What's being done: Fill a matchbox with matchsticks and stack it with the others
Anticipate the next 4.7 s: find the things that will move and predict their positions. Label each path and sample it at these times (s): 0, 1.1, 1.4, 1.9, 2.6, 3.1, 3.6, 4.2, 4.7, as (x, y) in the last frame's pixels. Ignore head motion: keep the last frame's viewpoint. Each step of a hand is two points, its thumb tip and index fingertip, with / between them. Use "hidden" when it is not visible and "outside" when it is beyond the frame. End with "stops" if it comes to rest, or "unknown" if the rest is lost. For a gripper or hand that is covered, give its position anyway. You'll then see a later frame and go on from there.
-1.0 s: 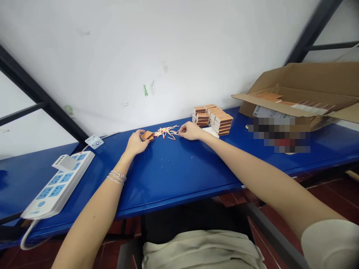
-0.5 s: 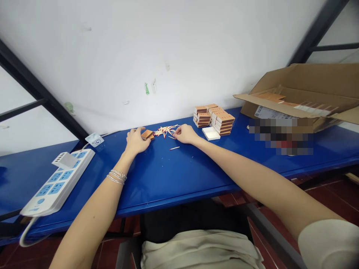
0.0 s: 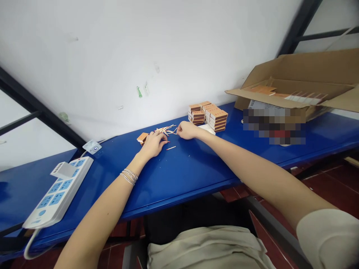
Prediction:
red-tipped matchstick: (174, 133) (170, 150) (170, 150) (170, 150) (170, 150) (170, 150) (170, 150) (170, 150) hidden
red-tipped matchstick: hidden (168, 133) (170, 144) (170, 150) (170, 150) (170, 150) (170, 150) (170, 150) hidden
red-tipped matchstick: hidden hidden hidden hidden (161, 140) (163, 140) (165, 142) (168, 144) (164, 145)
red-tipped matchstick: hidden hidden hidden hidden hidden (180, 131) (172, 143) hidden hidden
left hand: (167, 141)/(167, 141) (161, 137)/(161, 137) (162, 139)/(160, 140) (162, 138)/(159, 139) (157, 144)/(157, 147) (161, 144)/(159, 144) (161, 145)/(161, 145) (162, 146)/(163, 146) (158, 147)/(160, 146)
right hand: (178, 135)/(178, 137) (171, 138)/(170, 138) (179, 144)/(175, 146) (174, 147)/(170, 150) (178, 129)/(175, 128) (184, 132)/(181, 130) (174, 145)/(171, 144) (176, 142)/(174, 143) (173, 144)/(171, 145)

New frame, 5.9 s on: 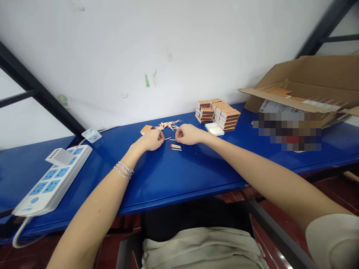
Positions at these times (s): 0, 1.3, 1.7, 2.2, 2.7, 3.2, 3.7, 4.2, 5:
red-tipped matchstick: hidden hidden hidden hidden (179, 130) (173, 132) (174, 137) hidden hidden
left hand: (162, 140)/(163, 141) (170, 141)/(169, 142) (168, 140)/(169, 141) (168, 140)/(168, 141) (167, 142)/(168, 141) (173, 134)/(172, 134) (172, 139)/(174, 137) (174, 139)/(176, 138) (169, 140)/(173, 141)
right hand: (180, 141)/(177, 142) (183, 127)/(182, 128) (182, 126)/(181, 128) (181, 139)/(178, 141) (182, 132)/(181, 132) (177, 132)/(173, 129) (178, 139)/(175, 135) (176, 131)/(177, 131) (182, 132)/(180, 132)

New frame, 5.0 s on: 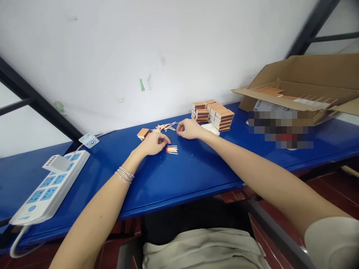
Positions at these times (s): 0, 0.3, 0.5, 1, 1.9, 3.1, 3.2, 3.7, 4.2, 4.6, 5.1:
red-tipped matchstick: hidden hidden (173, 129) (174, 132) (169, 143) hidden hidden hidden hidden hidden hidden
red-tipped matchstick: hidden hidden hidden hidden hidden hidden (169, 130) (167, 143) hidden hidden hidden
left hand: (166, 142)/(170, 143) (167, 144)/(171, 146) (167, 144)/(171, 146) (162, 143)/(168, 144) (159, 142)/(164, 142) (158, 142)/(163, 142) (158, 143)/(163, 142) (155, 137)/(156, 135) (156, 133)/(157, 133) (171, 140)/(169, 142) (157, 136)/(158, 137)
right hand: (179, 134)/(177, 134) (172, 130)/(176, 129) (177, 127)/(177, 129) (179, 135)/(179, 130) (177, 143)/(174, 146) (168, 132)/(170, 134) (171, 131)/(170, 134) (174, 142)/(172, 144) (174, 137)/(173, 137) (175, 132)/(174, 132) (172, 129)/(170, 129)

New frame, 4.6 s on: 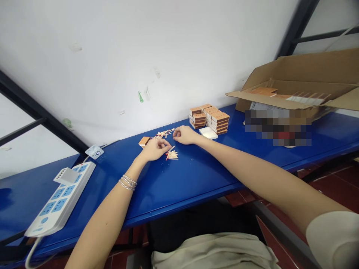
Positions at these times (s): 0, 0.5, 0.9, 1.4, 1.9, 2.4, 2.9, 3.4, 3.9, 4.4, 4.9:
red-tipped matchstick: hidden (169, 134) (169, 146) hidden hidden hidden hidden hidden hidden hidden hidden
red-tipped matchstick: hidden hidden hidden hidden hidden (171, 135) (166, 148) stops
left hand: (171, 147)/(170, 149) (158, 143)/(159, 145) (158, 141)/(158, 140) (158, 139)/(159, 140) (169, 148)/(168, 150) (160, 144)/(160, 145) (156, 141)/(156, 142) (158, 141)/(155, 142) (158, 140)/(155, 142) (161, 141)/(160, 143) (164, 146)/(164, 148)
right hand: (175, 139)/(174, 138) (172, 136)/(171, 135) (172, 147)/(172, 148) (173, 145)/(172, 145) (174, 134)/(171, 131) (174, 137)/(174, 137) (172, 141)/(171, 142) (175, 141)/(173, 140) (175, 140)/(173, 140) (177, 139)/(174, 139) (169, 136)/(165, 135)

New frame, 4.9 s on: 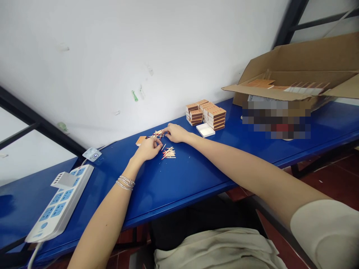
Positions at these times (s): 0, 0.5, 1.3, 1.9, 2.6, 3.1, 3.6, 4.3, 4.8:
red-tipped matchstick: hidden hidden (171, 127) (171, 130) (166, 134) (164, 142) (169, 148) hidden hidden
right hand: (167, 135)/(162, 134) (169, 135)/(169, 136) (177, 131)/(174, 129) (172, 130)/(174, 129) (167, 135)/(164, 135) (166, 143)/(165, 143) (171, 148)/(170, 147) (173, 140)/(171, 140) (169, 143)/(168, 143)

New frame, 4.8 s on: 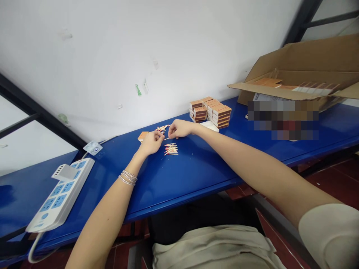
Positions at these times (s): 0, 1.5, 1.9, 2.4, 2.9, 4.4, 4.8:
left hand: (164, 136)/(163, 139) (155, 139)/(155, 141) (162, 139)/(163, 140) (159, 138)/(160, 137) (168, 138)/(167, 140) (164, 138)/(165, 140) (153, 131)/(153, 131)
right hand: (171, 140)/(170, 140) (172, 134)/(171, 135) (168, 137)/(168, 136) (172, 139)/(168, 139) (174, 133)/(170, 134) (169, 130)/(166, 128) (171, 131)/(165, 125)

